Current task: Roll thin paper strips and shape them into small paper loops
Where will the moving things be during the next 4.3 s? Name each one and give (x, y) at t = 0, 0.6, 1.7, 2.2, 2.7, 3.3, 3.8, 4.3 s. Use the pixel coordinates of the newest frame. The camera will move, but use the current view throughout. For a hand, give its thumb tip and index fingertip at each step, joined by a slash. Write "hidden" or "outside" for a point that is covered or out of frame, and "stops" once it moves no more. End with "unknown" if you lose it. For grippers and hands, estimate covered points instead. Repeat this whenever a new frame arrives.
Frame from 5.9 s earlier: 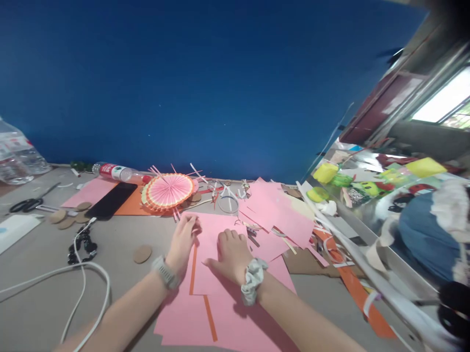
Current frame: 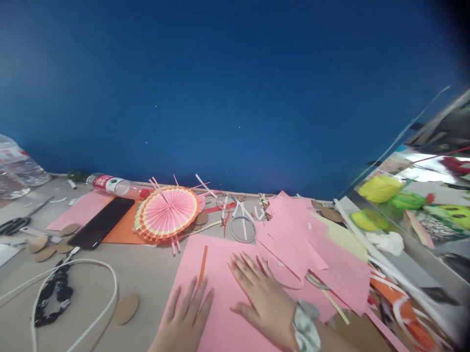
pink paper sheet with orange edge strip: (239, 284) (247, 290) (310, 244) (292, 318) (253, 329) (238, 300) stops
pink paper sheet with orange edge strip: hidden outside (212, 339) (221, 324) (194, 272) stops
thin pale yellow paper strip: (290, 286) (290, 286) (290, 286) (290, 286) (308, 284) (255, 280) (257, 272) (234, 270)
left hand: (224, 325)/(228, 286) (206, 303)/(205, 263) outside/(236, 315) (207, 323)/(228, 315) outside/(255, 327) (262, 274)/(254, 300) (253, 272)/(244, 295) (252, 267)/(245, 282)
right hand: (249, 301)/(240, 259) (274, 252)/(280, 258) (365, 245)/(360, 243) (320, 305)/(329, 320) (336, 290)/(340, 293) (288, 277)/(276, 275) (305, 267)/(293, 264) (273, 270)/(263, 243)

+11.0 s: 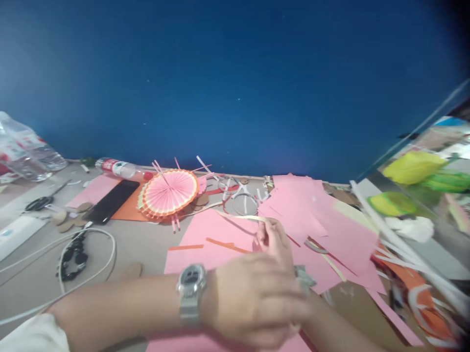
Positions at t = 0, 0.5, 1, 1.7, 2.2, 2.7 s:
pink paper sheet with orange edge strip: (231, 256) (231, 256) (231, 256) (231, 256) (238, 302) (246, 314)
thin pale yellow paper strip: hidden (245, 216) (259, 239) (239, 277) (294, 322) (236, 287)
left hand: (304, 314)/(327, 307) (133, 258)/(143, 250) (293, 289)/(289, 319) (249, 250)/(240, 306) (228, 332)/(247, 302) (230, 327)/(240, 323)

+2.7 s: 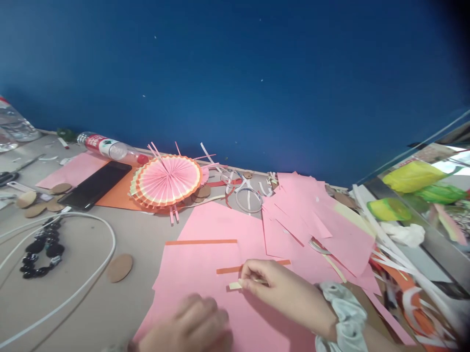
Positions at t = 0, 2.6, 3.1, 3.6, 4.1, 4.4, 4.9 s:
thin pale yellow paper strip: (241, 285) (235, 265) (235, 270) stops
right hand: (257, 274)/(262, 285) (247, 267)/(251, 276) stops

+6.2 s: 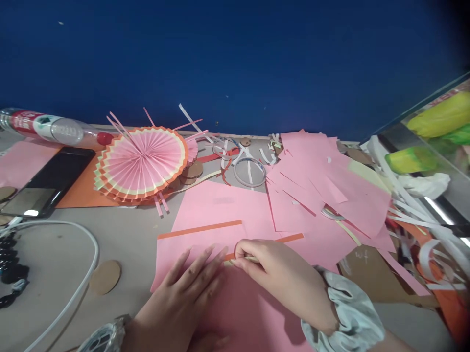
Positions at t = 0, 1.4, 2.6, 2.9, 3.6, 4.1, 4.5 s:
left hand: (232, 320)/(240, 268) (236, 329)/(244, 268) (232, 327)/(243, 268) (233, 321)/(242, 268) (232, 324)/(243, 267) stops

